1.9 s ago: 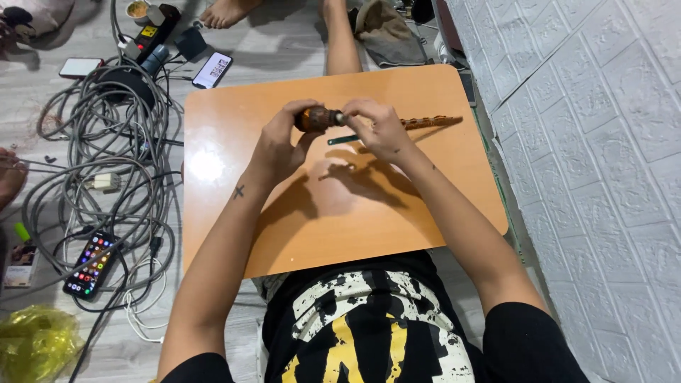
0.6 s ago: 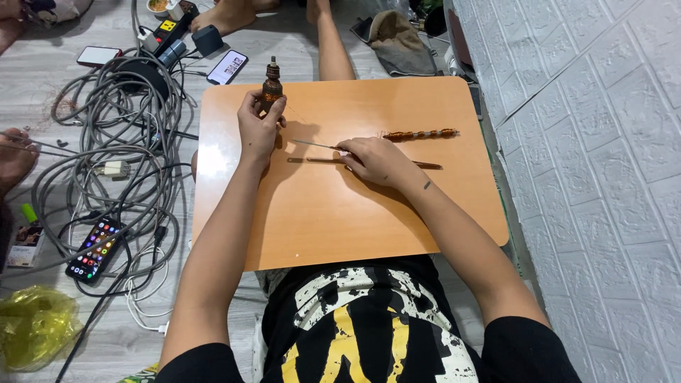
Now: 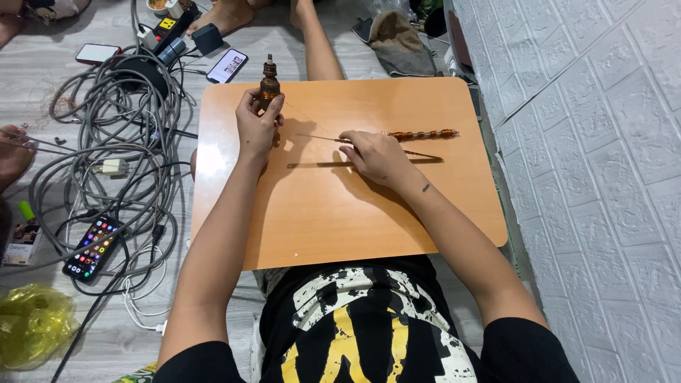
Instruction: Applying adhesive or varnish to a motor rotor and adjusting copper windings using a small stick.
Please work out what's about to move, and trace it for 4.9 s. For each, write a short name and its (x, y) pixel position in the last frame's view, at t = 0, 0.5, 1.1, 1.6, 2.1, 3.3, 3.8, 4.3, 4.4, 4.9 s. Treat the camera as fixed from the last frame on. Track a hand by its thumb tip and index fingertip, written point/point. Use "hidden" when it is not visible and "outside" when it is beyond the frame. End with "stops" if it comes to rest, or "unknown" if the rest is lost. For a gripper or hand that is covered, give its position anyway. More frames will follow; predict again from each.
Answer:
motor rotor with copper windings: (268, 89) (264, 89) (260, 88) (254, 87) (251, 86) (251, 92) (251, 94) (240, 89) (240, 90) (233, 92)
teal hacksaw blade wrapped in copper wire: (366, 145) (369, 147) (366, 149) (369, 147) (375, 151) (374, 155) (376, 154) (377, 144) stops
left hand: (281, 97)/(271, 91) (275, 96)/(268, 91) (272, 95)/(263, 90) (267, 93)/(257, 89) (263, 92)/(253, 91) (262, 98)/(250, 97) (261, 97)/(250, 96) (252, 95)/(243, 95) (252, 95)/(242, 94) (247, 94)/(237, 95)
right hand: (345, 147)/(345, 140) (349, 151)/(350, 144) (343, 147)/(342, 143) (342, 147)/(345, 141) (351, 154)/(350, 144) (344, 161)/(344, 150) (348, 155)/(349, 154) (346, 149)/(345, 144) stops

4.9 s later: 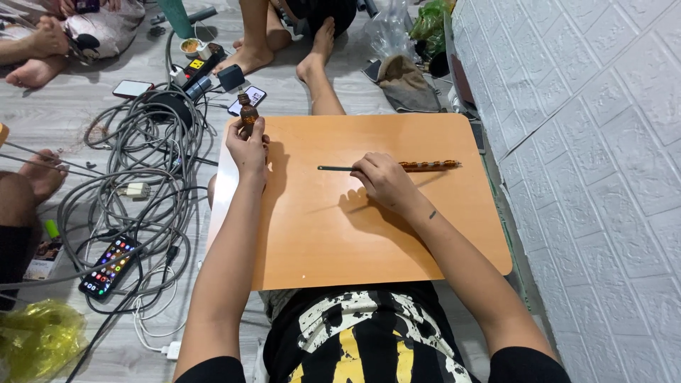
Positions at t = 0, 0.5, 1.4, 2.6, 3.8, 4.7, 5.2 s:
motor rotor with copper windings: (248, 117) (246, 117) (244, 116) (232, 116) (245, 119) (241, 117) (235, 115)
teal hacksaw blade wrapped in copper wire: (383, 168) (384, 168) (387, 173) (404, 164) (410, 163) (406, 164) (403, 156)
left hand: (260, 119)/(251, 119) (258, 119)/(250, 120) (256, 117)/(247, 118) (245, 116)/(236, 117) (257, 120)/(247, 120) (253, 118)/(245, 119) (249, 116)/(240, 119)
right hand: (352, 171)/(354, 168) (355, 169)/(357, 165) (355, 176)/(358, 171) (375, 149)/(379, 148) (382, 143)/(382, 144) (380, 144)/(379, 148) (374, 142)/(379, 140)

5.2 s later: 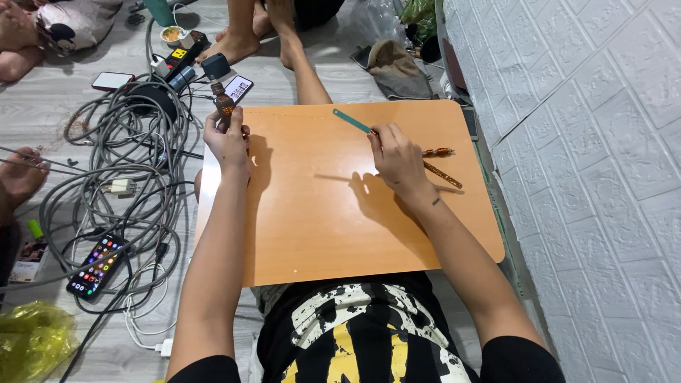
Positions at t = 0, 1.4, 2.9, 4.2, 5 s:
motor rotor with copper windings: (225, 107) (220, 109) (215, 108) (312, 130) (312, 147)
teal hacksaw blade wrapped in copper wire: (398, 149) (396, 151) (392, 133) (394, 193) (394, 193)
left hand: (239, 109)/(230, 112) (235, 108)/(228, 110) (226, 108)/(219, 111) (320, 146)/(316, 127) (313, 163)/(312, 138)
right hand: (368, 134)/(373, 132) (376, 128)/(374, 133) (384, 127)/(383, 124) (322, 173)/(317, 162) (334, 168)/(333, 175)

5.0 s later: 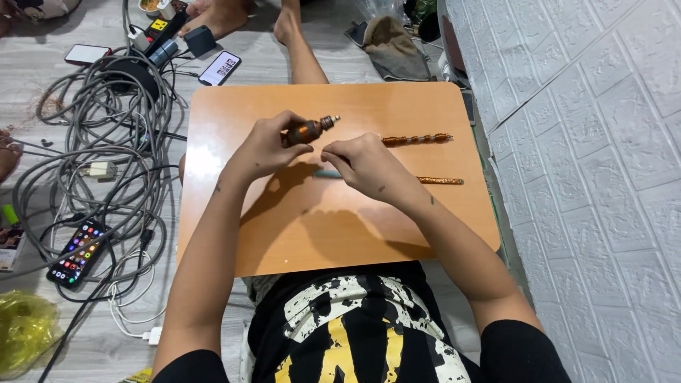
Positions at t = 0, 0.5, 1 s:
motor rotor with copper windings: (304, 132) (335, 165) (351, 166)
teal hacksaw blade wrapped in copper wire: (389, 178) (412, 168) (424, 174)
left hand: (306, 148)/(305, 122) (317, 174)/(321, 150) (333, 172)/(342, 149)
right hand: (328, 154)/(327, 162) (349, 147)/(346, 147) (347, 165)/(347, 174)

